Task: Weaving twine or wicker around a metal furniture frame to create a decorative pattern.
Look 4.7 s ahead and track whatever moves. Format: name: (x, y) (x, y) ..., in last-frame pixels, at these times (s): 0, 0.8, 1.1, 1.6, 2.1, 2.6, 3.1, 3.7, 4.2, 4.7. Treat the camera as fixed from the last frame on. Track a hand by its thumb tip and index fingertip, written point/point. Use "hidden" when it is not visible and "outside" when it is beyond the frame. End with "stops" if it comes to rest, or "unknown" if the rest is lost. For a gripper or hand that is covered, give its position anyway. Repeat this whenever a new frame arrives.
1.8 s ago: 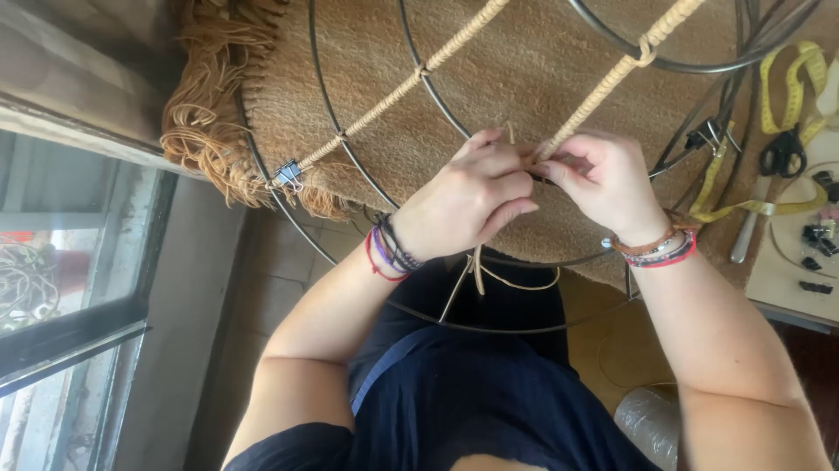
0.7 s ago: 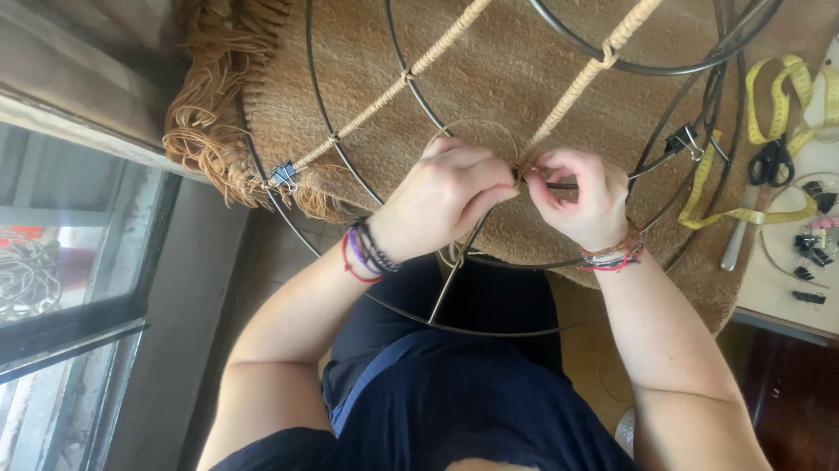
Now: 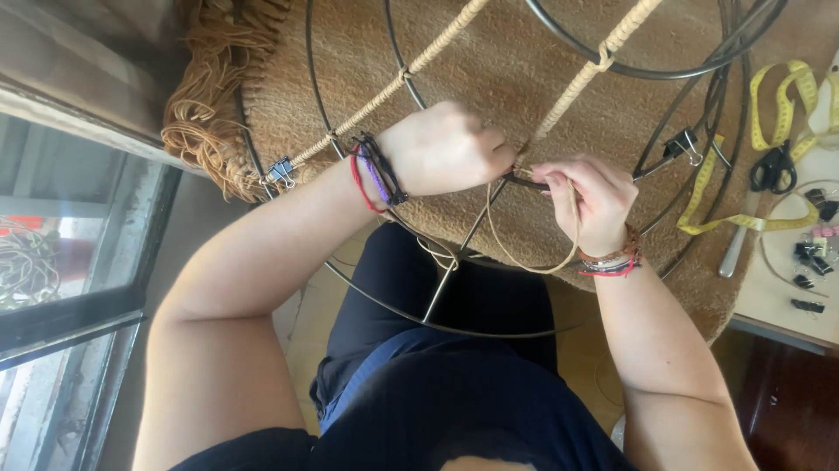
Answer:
long tan twine strand: (498, 229) (509, 230) (511, 220) (483, 210) (469, 145) (419, 188) (448, 215) (448, 185) (441, 240) (392, 198)
left hand: (504, 155)/(485, 159) (510, 150)/(494, 153) (531, 211)/(519, 197) (456, 185)/(482, 151) (491, 133)/(459, 109) (504, 133)/(489, 95) (448, 238)/(425, 232) (471, 236)/(470, 214) (406, 300)/(391, 322) (465, 248)/(490, 224)
right hand: (550, 167)/(539, 172) (558, 196)/(541, 192) (545, 235)/(529, 215) (539, 150)/(539, 148) (531, 169)/(525, 157) (517, 151)/(509, 153) (511, 158)/(521, 161) (527, 154)/(538, 175) stops

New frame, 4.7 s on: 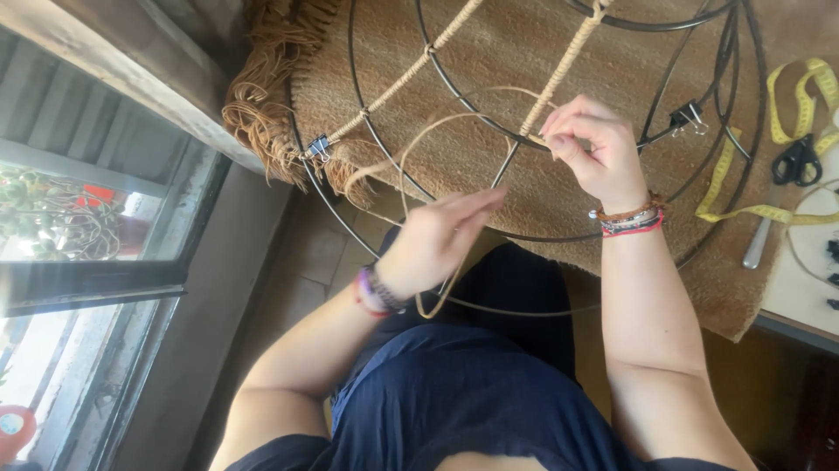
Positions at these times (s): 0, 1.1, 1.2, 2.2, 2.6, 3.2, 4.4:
long tan twine strand: (419, 170) (414, 156) (418, 187) (493, 170) (489, 191) (485, 209) (488, 209)
left hand: (483, 217)/(507, 195) (280, 185)/(271, 191) (360, 183)/(338, 198) (481, 185)/(496, 192) (497, 188)/(519, 217) (484, 217)/(474, 249) (474, 227)/(474, 224)
right hand: (546, 133)/(557, 159) (539, 140)/(548, 167) (536, 144)/(546, 167) (591, 219)/(612, 199) (498, 292)/(489, 285) (506, 281)/(500, 283) (502, 250)/(506, 260)

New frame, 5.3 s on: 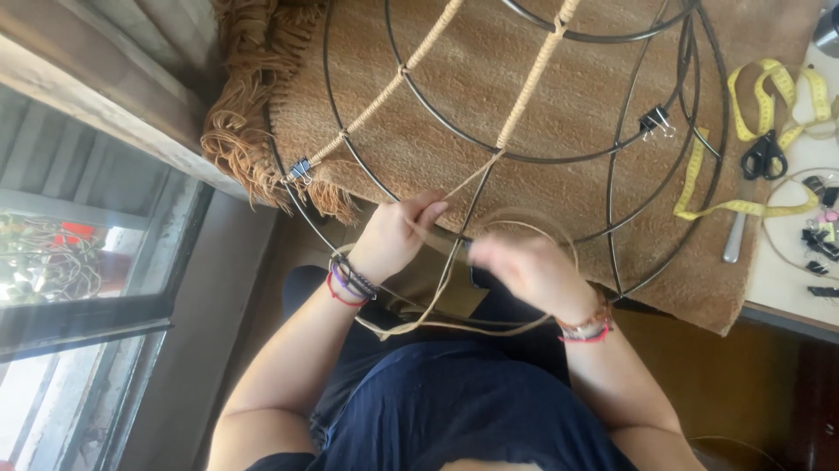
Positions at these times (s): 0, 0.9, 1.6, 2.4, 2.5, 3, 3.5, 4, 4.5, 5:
long tan twine strand: (452, 242) (486, 203) (462, 196) (491, 181) (499, 193) (484, 210) (490, 236) (487, 219) (473, 201) (499, 184)
left hand: (449, 206)/(443, 209) (503, 102)/(494, 99) (502, 183)/(526, 193) (504, 165)/(502, 201) (496, 179)/(490, 170) (481, 200)/(499, 209) (513, 225)/(498, 264) (514, 248)/(503, 255) (518, 232)/(493, 265) (499, 225)/(522, 245)
right hand: (485, 256)/(471, 256) (497, 130)/(517, 123) (601, 187)/(583, 207) (585, 161)/(578, 200) (578, 222)/(575, 259) (526, 288)/(506, 296) (544, 260)/(536, 230) (567, 228)/(530, 192) (547, 194)/(521, 180) (558, 209)/(532, 225)

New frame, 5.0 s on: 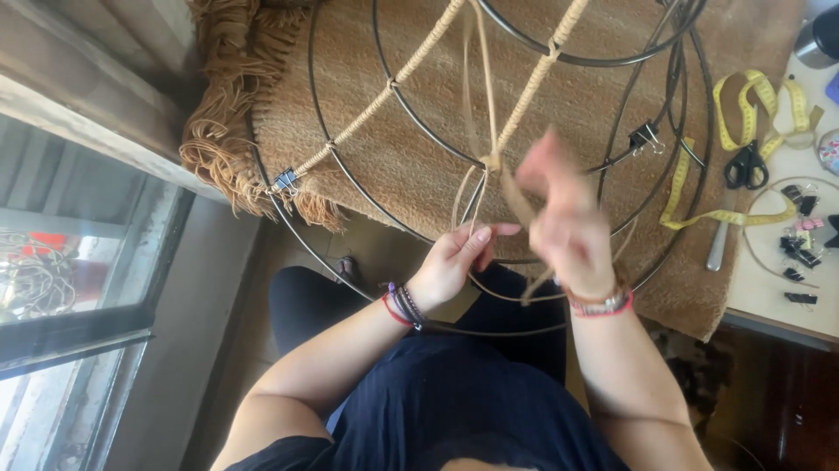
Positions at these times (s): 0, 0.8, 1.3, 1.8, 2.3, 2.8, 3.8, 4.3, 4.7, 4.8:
long tan twine strand: (485, 190) (473, 257) (488, 237) (501, 263) (522, 245) (479, 259) (453, 249) (456, 248) (459, 260) (477, 255)
left hand: (486, 230)/(509, 249) (488, 229)/(513, 251) (502, 267)/(495, 240) (480, 252)/(487, 244) (491, 167)/(497, 99) (483, 230)/(485, 229) (453, 212)/(449, 213) (433, 173)/(453, 154) (478, 167)/(472, 169) (484, 195)/(486, 198)
right hand: (544, 215)/(519, 232) (537, 279)/(539, 281) (511, 231)/(502, 237) (508, 208)/(507, 234) (492, 131)/(492, 124) (507, 201)/(483, 192) (499, 175)/(495, 177) (511, 150)/(516, 159) (488, 159)/(495, 152) (509, 199)/(499, 218)

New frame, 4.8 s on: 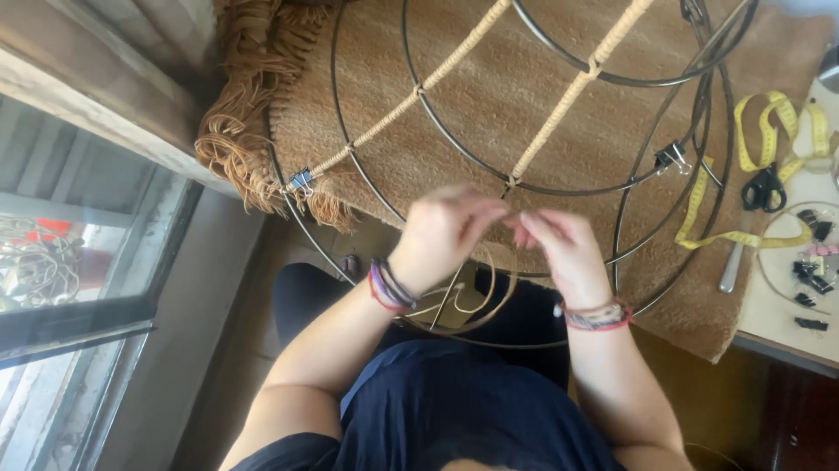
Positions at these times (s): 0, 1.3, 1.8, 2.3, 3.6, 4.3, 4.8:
long tan twine strand: (488, 268) (470, 287) (462, 270) (446, 275) (470, 278) (493, 262) (501, 272)
left hand: (501, 209)/(501, 211) (383, 145)/(398, 151) (466, 213)/(486, 193) (361, 266)/(325, 205) (425, 271)/(416, 278) (502, 188)/(512, 187) (530, 279)/(517, 282)
right hand: (523, 212)/(511, 230) (517, 202)/(496, 187) (519, 198)/(498, 183) (516, 201)/(494, 189) (518, 199)/(497, 189) (506, 158)/(510, 171) (532, 196)/(493, 195)

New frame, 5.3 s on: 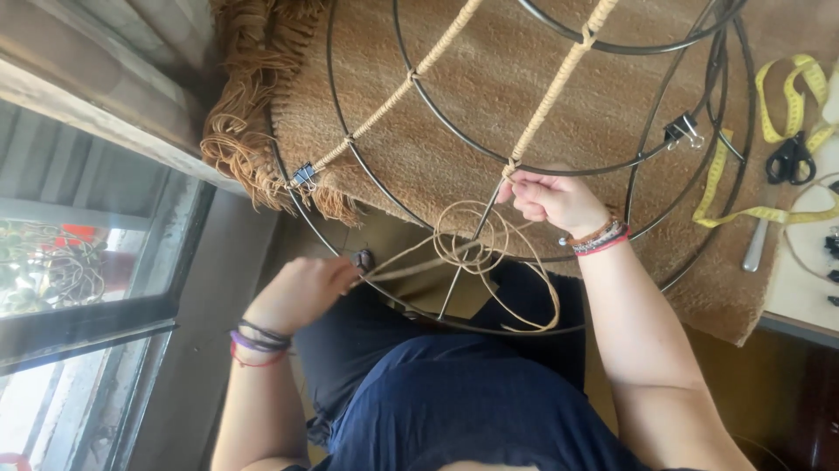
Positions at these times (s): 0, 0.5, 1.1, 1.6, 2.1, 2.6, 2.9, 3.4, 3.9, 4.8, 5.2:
long tan twine strand: (478, 249) (486, 238) (481, 242) (506, 254) (482, 268) (483, 256) (499, 266) (511, 270) (501, 262) (505, 266) (507, 268)
left hand: (354, 270)/(340, 287) (493, 181)/(514, 177) (484, 194)/(481, 198) (536, 286)/(523, 282) (413, 307)/(419, 321) (365, 274)/(364, 278) (490, 194)/(496, 164) (507, 233)/(493, 182) (493, 218)/(478, 223) (499, 184)/(511, 149) (500, 208)/(502, 188)
right hand: (517, 184)/(505, 193) (516, 155)/(507, 163) (521, 189)/(518, 171) (521, 177)/(495, 189) (517, 190)/(503, 189) (512, 188)/(503, 191) (535, 189)/(528, 185) (518, 164)/(521, 181) (531, 207)/(525, 196) (531, 172)/(529, 183) (503, 170)/(497, 163)

